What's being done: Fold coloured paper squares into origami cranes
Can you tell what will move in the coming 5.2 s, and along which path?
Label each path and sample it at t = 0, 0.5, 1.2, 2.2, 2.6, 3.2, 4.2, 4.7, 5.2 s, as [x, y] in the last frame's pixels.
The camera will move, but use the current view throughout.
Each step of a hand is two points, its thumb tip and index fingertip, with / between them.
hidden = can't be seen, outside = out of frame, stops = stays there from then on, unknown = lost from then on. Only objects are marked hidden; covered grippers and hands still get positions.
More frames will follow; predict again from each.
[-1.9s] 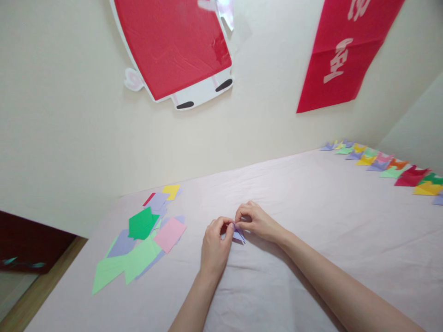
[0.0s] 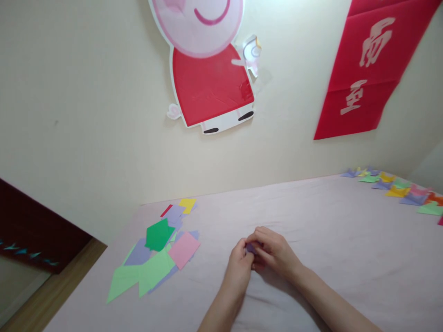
left hand: [257, 251]/[259, 245] [260, 248]/[260, 243] [261, 250]/[261, 246] [249, 237]/[252, 247] [260, 243]/[258, 252] [260, 252]/[261, 254] [252, 240]/[249, 235] [253, 242]/[248, 239] [250, 243]/[252, 245]
right hand: [255, 242]/[248, 248] [257, 245]/[249, 242] [254, 244]/[250, 245] [260, 225]/[261, 233] [253, 238]/[261, 245] [256, 237]/[267, 246] [255, 240]/[256, 243] [258, 237]/[256, 236] [253, 240]/[255, 244]

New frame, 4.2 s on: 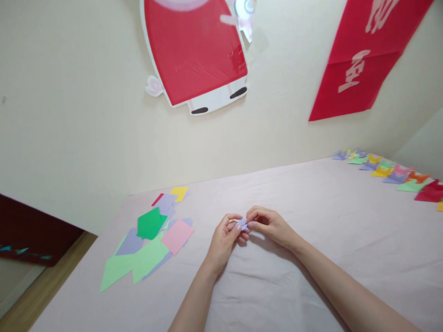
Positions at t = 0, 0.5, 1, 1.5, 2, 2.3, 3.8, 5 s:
left hand: [244, 224]/[241, 220] [246, 226]/[241, 223] [242, 227]/[244, 228] [241, 226]/[242, 230] [238, 225]/[237, 224] stops
right hand: [248, 224]/[248, 226] [251, 221]/[248, 221] [245, 224]/[247, 228] [245, 221]/[245, 220] [243, 219]/[240, 222] [242, 221]/[240, 219] [240, 225]/[242, 226] [241, 226]/[246, 230]

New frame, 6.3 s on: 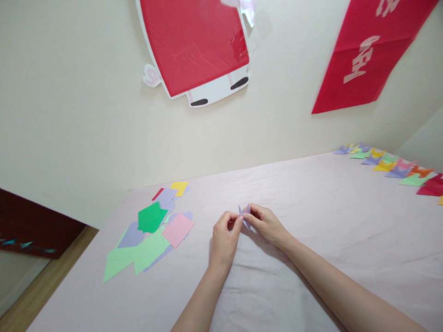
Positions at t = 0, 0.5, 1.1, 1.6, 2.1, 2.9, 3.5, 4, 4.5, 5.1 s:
left hand: [241, 217]/[241, 223] [236, 216]/[237, 221] [245, 219]/[244, 230] [244, 216]/[246, 220] [246, 217]/[246, 221] [244, 220]/[244, 223] [245, 222]/[245, 229] [246, 220]/[245, 227] [239, 211]/[241, 211] [242, 214]/[242, 217]
right hand: [242, 215]/[248, 222] [242, 215]/[247, 221] [245, 210]/[250, 216] [245, 213]/[250, 216] [245, 212]/[248, 216] [252, 203]/[251, 209] [247, 208]/[247, 209] [248, 207]/[249, 212] [247, 208]/[247, 211] [245, 212]/[245, 215]

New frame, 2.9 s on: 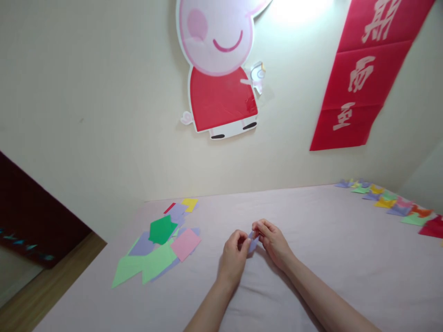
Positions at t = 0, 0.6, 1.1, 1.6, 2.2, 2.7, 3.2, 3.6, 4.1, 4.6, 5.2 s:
small purple origami crane: [253, 241] [250, 236] [251, 233] [251, 230] [249, 231] [252, 234] [253, 233] [254, 234] [254, 235] [255, 230] [255, 229]
left hand: [249, 239]/[249, 243] [250, 241]/[250, 248] [251, 240]/[250, 247] [245, 230]/[247, 230] [248, 233]/[247, 236] [246, 231]/[245, 238] [248, 230]/[247, 238] stops
right hand: [257, 223]/[256, 230] [253, 227]/[252, 229] [253, 226]/[254, 232] [252, 227]/[252, 231] [250, 231]/[250, 235] [249, 233]/[248, 237] [250, 233]/[247, 234] [250, 233]/[248, 234] [250, 233]/[249, 237] [251, 232]/[251, 234] [251, 231]/[252, 233]

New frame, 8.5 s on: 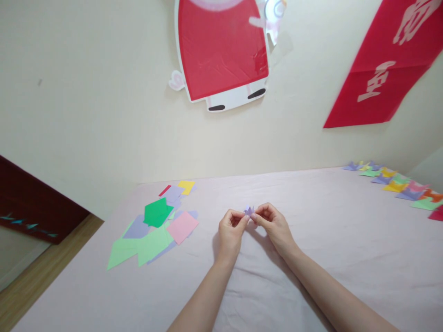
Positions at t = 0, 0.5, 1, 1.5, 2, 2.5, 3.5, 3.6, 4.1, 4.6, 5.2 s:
small purple origami crane: [249, 213] [253, 218] [253, 219] [255, 218] [256, 219] [256, 218] [251, 213] [251, 212] [252, 214] [249, 216] [291, 198]
right hand: [251, 214]/[257, 215] [251, 216]/[252, 215] [254, 215]/[258, 220] [255, 212]/[258, 220] [256, 211]/[260, 220] [257, 210]/[260, 220] [257, 211]/[259, 220] [258, 210]/[260, 220] [259, 211]/[259, 224] [253, 217]/[252, 219] [296, 198]/[295, 200]

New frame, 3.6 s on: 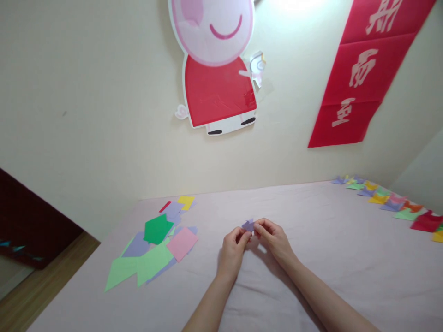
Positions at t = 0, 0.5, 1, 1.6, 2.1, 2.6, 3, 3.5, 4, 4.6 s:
small purple origami crane: [248, 226] [249, 228] [247, 230] [285, 212] [350, 189] [343, 186] stops
left hand: [250, 232]/[250, 241] [249, 233]/[254, 238] [250, 240]/[253, 239] [253, 235]/[253, 231] [254, 237]/[255, 236] [254, 239]/[257, 239] [255, 239]/[257, 240] [255, 238]/[258, 239] [254, 239]/[257, 241] [212, 245]/[218, 234]
right hand: [254, 223]/[257, 234] [255, 224]/[256, 238] [250, 231]/[249, 232] [289, 211]/[289, 214] [356, 188]/[357, 189] [346, 187]/[351, 186] [347, 186]/[352, 185] [350, 190]/[357, 185] [258, 240]/[254, 239] [257, 243]/[257, 246]

